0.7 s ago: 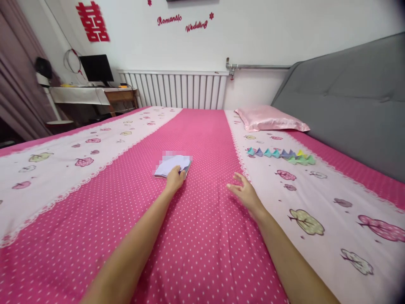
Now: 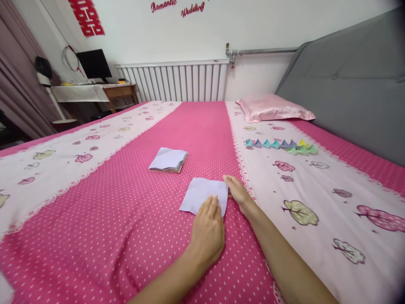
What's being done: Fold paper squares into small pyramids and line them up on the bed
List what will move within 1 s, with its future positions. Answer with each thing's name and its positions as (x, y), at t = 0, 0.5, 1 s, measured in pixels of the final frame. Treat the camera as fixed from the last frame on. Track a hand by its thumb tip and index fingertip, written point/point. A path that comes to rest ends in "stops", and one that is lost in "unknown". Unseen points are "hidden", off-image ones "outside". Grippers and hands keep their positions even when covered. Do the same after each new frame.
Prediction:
left hand: (222, 219)/(223, 205) (216, 204)/(210, 188) (213, 211)/(213, 191)
right hand: (224, 178)/(222, 176) (221, 191)/(221, 176) (192, 203)/(194, 185)

